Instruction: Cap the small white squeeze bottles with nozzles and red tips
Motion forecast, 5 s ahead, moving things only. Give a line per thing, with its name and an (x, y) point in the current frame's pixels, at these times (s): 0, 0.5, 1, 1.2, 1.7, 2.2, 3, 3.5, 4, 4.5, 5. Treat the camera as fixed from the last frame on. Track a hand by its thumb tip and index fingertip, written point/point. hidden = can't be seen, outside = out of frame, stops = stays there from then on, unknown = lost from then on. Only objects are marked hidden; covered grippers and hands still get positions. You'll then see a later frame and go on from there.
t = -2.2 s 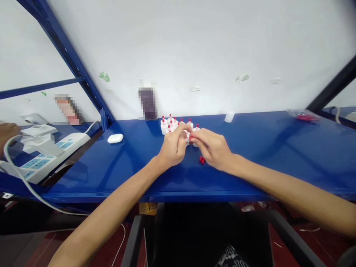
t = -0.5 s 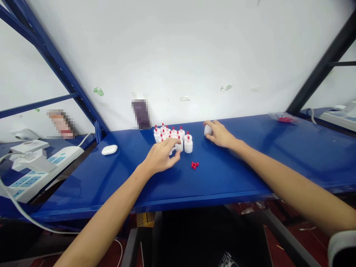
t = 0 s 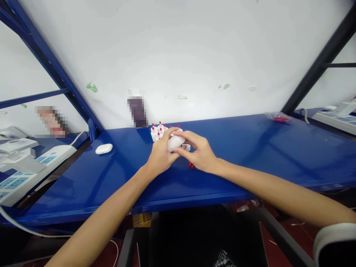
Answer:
small white squeeze bottle: (175, 143) (174, 144) (178, 152) (179, 155) (179, 155) (177, 153) (172, 152) stops
small white squeeze bottle: hidden hidden hidden hidden hidden hidden (158, 141) (165, 148) (169, 149) (165, 145) (171, 150)
small red tip cap: hidden hidden (192, 164) (192, 149) (192, 149) (183, 148) (172, 147) stops
small red tip cap: hidden hidden hidden (189, 167) (189, 167) (189, 167) (189, 167) (181, 151) (177, 141) (177, 139) (177, 137)
left hand: (186, 147)/(179, 130) (177, 149)/(177, 136) (180, 157)/(185, 145) (181, 160)/(186, 151) (180, 161)/(183, 154) (181, 159)/(183, 152) (163, 143)/(164, 132) (170, 151)/(170, 145) (174, 153)/(174, 148) (171, 148)/(171, 139) (156, 137)/(158, 129)
right hand: (176, 151)/(171, 135) (198, 158)/(200, 161) (194, 169)/(194, 170) (191, 158)/(190, 158) (192, 154)/(190, 153) (186, 149)/(193, 156) (179, 153)/(185, 156) (182, 154)/(180, 155) (178, 144)/(178, 145) (170, 136)/(173, 144) (170, 145)/(176, 146)

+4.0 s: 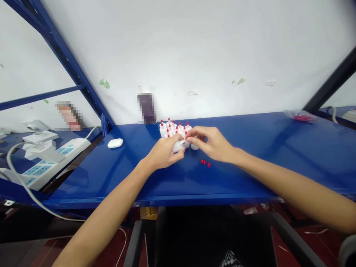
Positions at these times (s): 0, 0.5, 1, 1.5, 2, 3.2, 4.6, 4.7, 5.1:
small white squeeze bottle: (179, 145) (175, 140) (179, 146) (187, 140) stops
small white squeeze bottle: hidden hidden (160, 134) (181, 149) (182, 146) (181, 151) (182, 148) (182, 148) (169, 142)
small red tip cap: (202, 162) (202, 162) (202, 162) (197, 151) (192, 138) (212, 223) hidden hidden hidden
left hand: (183, 149)/(183, 144) (180, 144)/(180, 136) (165, 132)/(167, 125) (186, 151)/(191, 146) (185, 150)/(190, 135) (185, 151)/(186, 151) (184, 151)/(190, 137) (183, 151)/(190, 136) (173, 144)/(176, 129)
right hand: (188, 140)/(187, 141) (180, 132)/(183, 140) (179, 142)/(185, 142) (199, 163)/(204, 158) (192, 143)/(191, 143) (220, 228)/(212, 227) (188, 148)/(189, 153) (187, 149)/(189, 154) (172, 138)/(179, 148)

